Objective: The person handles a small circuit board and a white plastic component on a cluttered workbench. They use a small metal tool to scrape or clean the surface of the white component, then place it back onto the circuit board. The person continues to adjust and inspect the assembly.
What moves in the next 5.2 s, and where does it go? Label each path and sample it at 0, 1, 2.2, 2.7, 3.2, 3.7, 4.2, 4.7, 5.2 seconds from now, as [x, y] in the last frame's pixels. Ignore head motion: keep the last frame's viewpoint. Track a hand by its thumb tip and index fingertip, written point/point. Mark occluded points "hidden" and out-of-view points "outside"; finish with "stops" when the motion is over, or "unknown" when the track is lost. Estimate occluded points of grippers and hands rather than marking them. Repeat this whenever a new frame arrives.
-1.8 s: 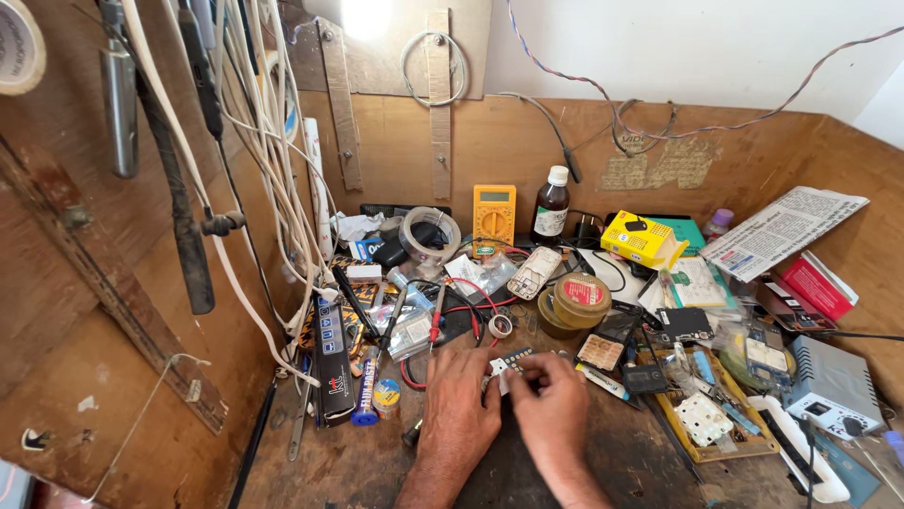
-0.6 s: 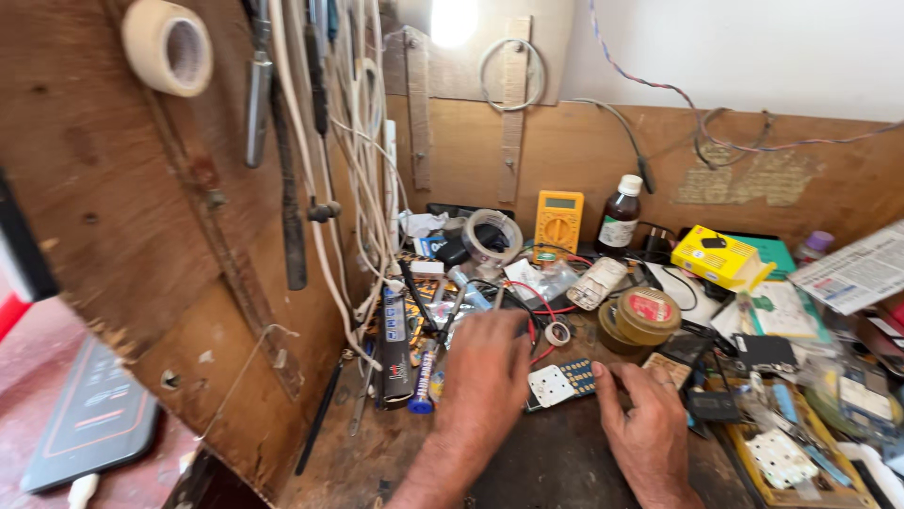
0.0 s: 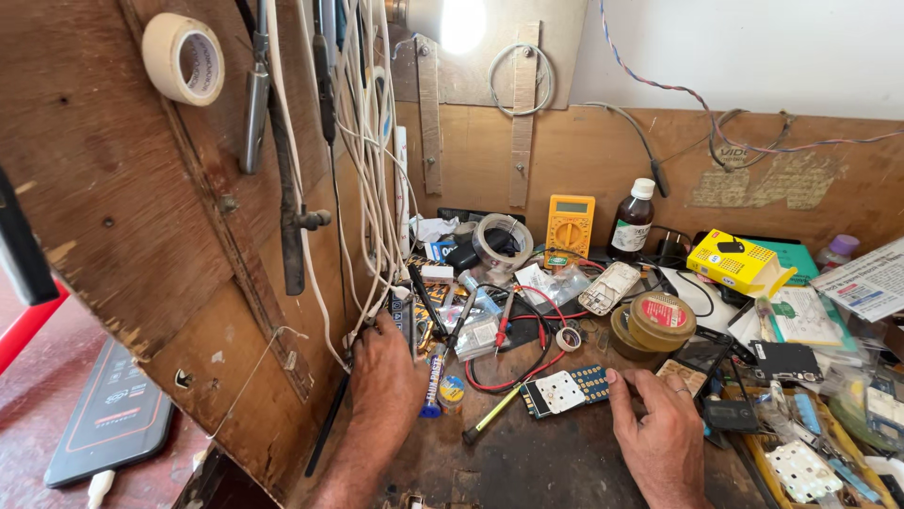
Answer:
long black box with blue lettering: [403, 317] [417, 300] [420, 298] [414, 298] [409, 315] [395, 322] [399, 317] stops
left hand: [419, 365]/[382, 320] [429, 345]/[387, 296] [422, 328]/[396, 299] [423, 336]/[394, 313] [414, 387]/[405, 371] [403, 393]/[392, 387] [396, 396]/[377, 376] [380, 408]/[373, 388] [455, 397]/[445, 389]

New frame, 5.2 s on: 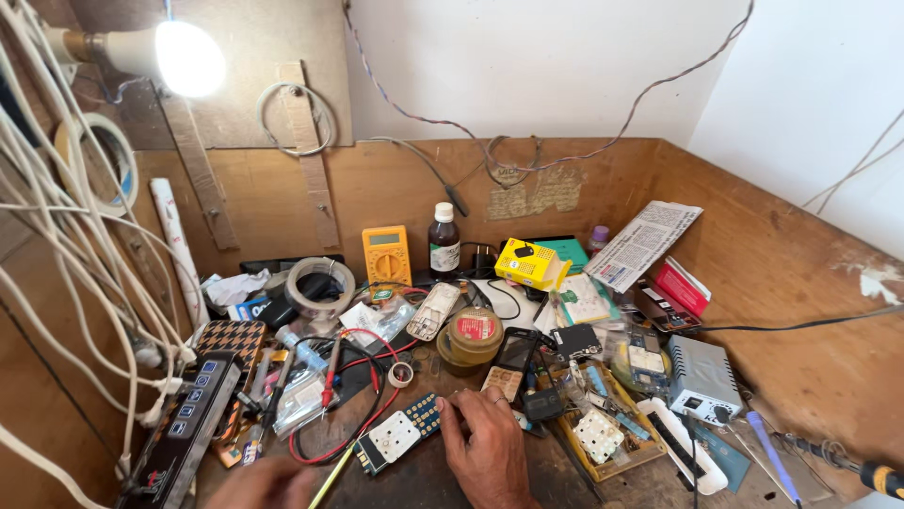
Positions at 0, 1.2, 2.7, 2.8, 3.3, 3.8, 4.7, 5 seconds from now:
blue phone circuit board with white keypad sheet: [401, 431] [427, 412] [420, 412] [419, 413] stops
white and green toothbrush: hidden [570, 276] [438, 407] [438, 408] [441, 411] stops
left hand: [305, 475]/[292, 470] [433, 433]/[407, 385] [422, 435]/[394, 382] [420, 437]/[393, 383] [414, 447]/[388, 382] [393, 431]/[385, 395] [410, 449]/[387, 399] [414, 447]/[389, 390]
right hand: [443, 404]/[454, 413] [570, 287]/[583, 287] [459, 421]/[455, 390] [455, 421]/[453, 391] [456, 420]/[456, 395] [456, 422]/[455, 392] [457, 420]/[459, 396] [461, 409]/[460, 382]

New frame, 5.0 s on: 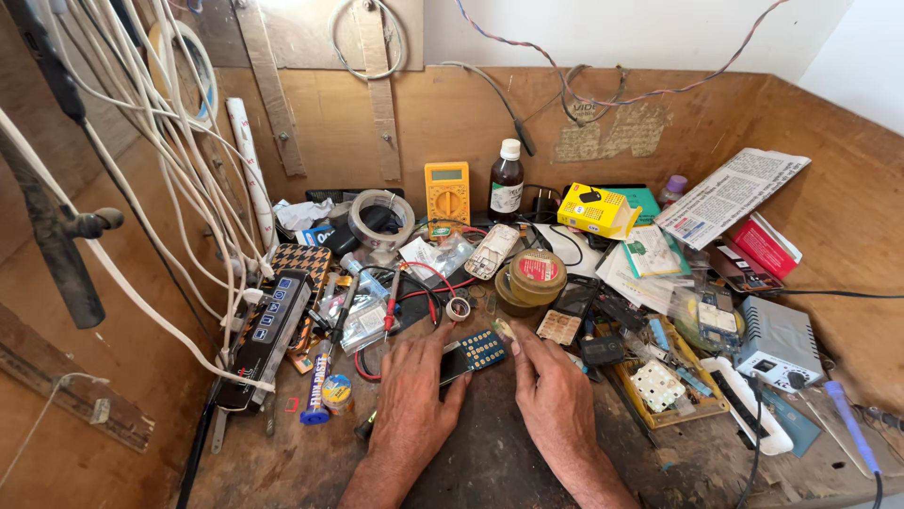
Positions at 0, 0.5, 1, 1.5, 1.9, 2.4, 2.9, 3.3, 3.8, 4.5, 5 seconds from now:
white and green toothbrush: [510, 338] [511, 339] [509, 339] [509, 340] [508, 344] [491, 349] [490, 350] [487, 339] [507, 346] [535, 356] [500, 338]
left hand: [468, 379]/[447, 321] [465, 367]/[446, 332] [458, 359]/[444, 320] [466, 372]/[448, 321] stops
right hand: [518, 348]/[518, 323] [516, 351]/[519, 331] [516, 350]/[519, 335] [518, 352]/[520, 338] [521, 360]/[517, 334] [502, 364]/[489, 336] [497, 362]/[481, 337] [505, 362]/[490, 330] [505, 359]/[486, 322] [534, 374]/[533, 336] [510, 363]/[506, 339]

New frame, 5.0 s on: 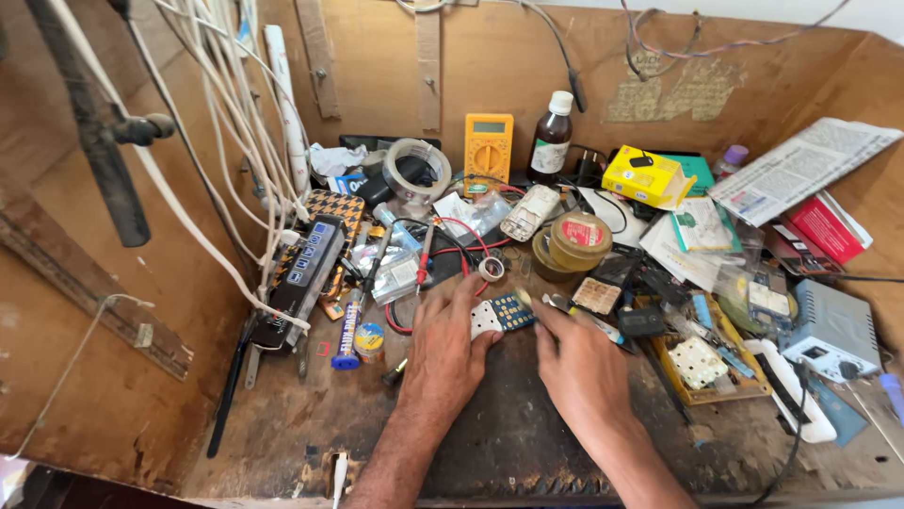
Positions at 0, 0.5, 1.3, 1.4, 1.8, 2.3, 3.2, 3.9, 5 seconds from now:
white and green toothbrush: [533, 305] [523, 304] [518, 318] [527, 335] [528, 318] [526, 296] [521, 321] [520, 329] [512, 322]
right hand: [542, 332]/[538, 307] [533, 324]/[529, 302] [528, 342]/[521, 313] [532, 352]/[522, 316] [533, 340]/[528, 317] [536, 325]/[534, 304] [533, 348]/[527, 308] [532, 357]/[525, 317] [529, 352]/[524, 323]

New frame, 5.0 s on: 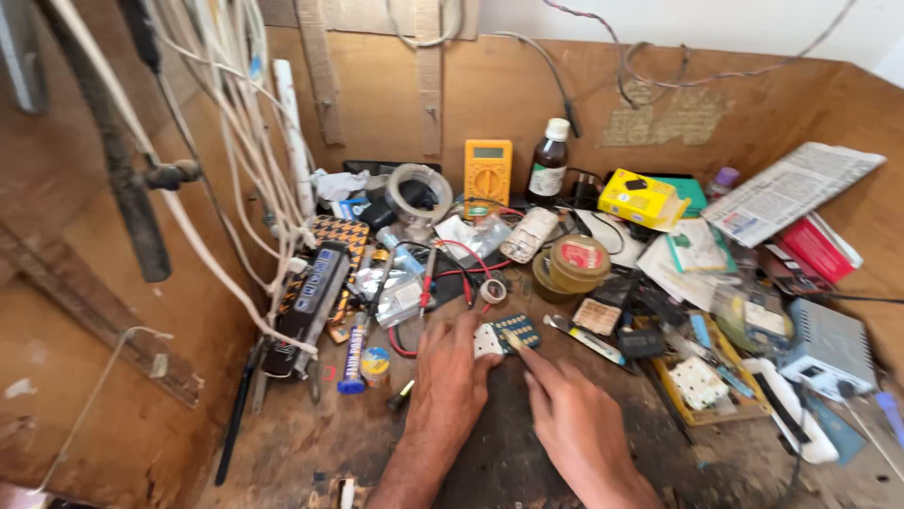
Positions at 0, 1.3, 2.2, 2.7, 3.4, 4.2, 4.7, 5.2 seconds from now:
white and green toothbrush: [518, 346] [523, 318] [525, 363] [518, 371] [511, 361] [514, 365] [508, 361] [510, 350]
left hand: [495, 355]/[480, 312] [493, 358]/[478, 316] [491, 359]/[482, 317] [476, 363]/[479, 316] [472, 360]/[476, 315] [482, 358]/[478, 315] [487, 355]/[477, 309] [494, 357]/[482, 315]
right hand: [535, 376]/[530, 347] [534, 358]/[529, 329] [552, 384]/[529, 332] [549, 388]/[527, 332] [541, 385]/[521, 330] [537, 379]/[514, 324] [531, 375]/[509, 321] [540, 377]/[526, 327]

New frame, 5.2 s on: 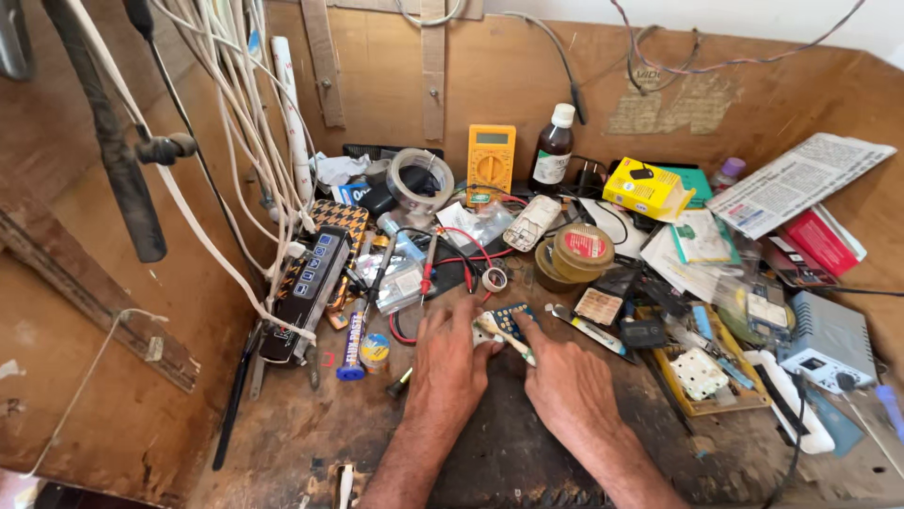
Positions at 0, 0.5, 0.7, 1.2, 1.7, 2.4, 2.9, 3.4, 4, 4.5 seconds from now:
white and green toothbrush: [510, 339] [515, 331] [522, 329] [563, 323] [531, 363] [515, 374] [516, 372] [526, 367] [515, 358] [519, 353]
left hand: [495, 347]/[483, 304] [495, 347]/[482, 304] [492, 347]/[478, 303] [493, 344]/[480, 304] [486, 347]/[480, 304] [491, 349]/[479, 304] [490, 349]/[478, 304] [492, 345]/[478, 299] [474, 348]/[481, 300] [479, 347]/[478, 299]
right hand: [541, 367]/[527, 317] [547, 360]/[531, 314] [548, 356]/[532, 309] [567, 339]/[557, 307] [556, 385]/[538, 330] [548, 389]/[520, 332] [547, 385]/[520, 336] [554, 382]/[524, 332] [547, 379]/[520, 326] [543, 364]/[513, 314]

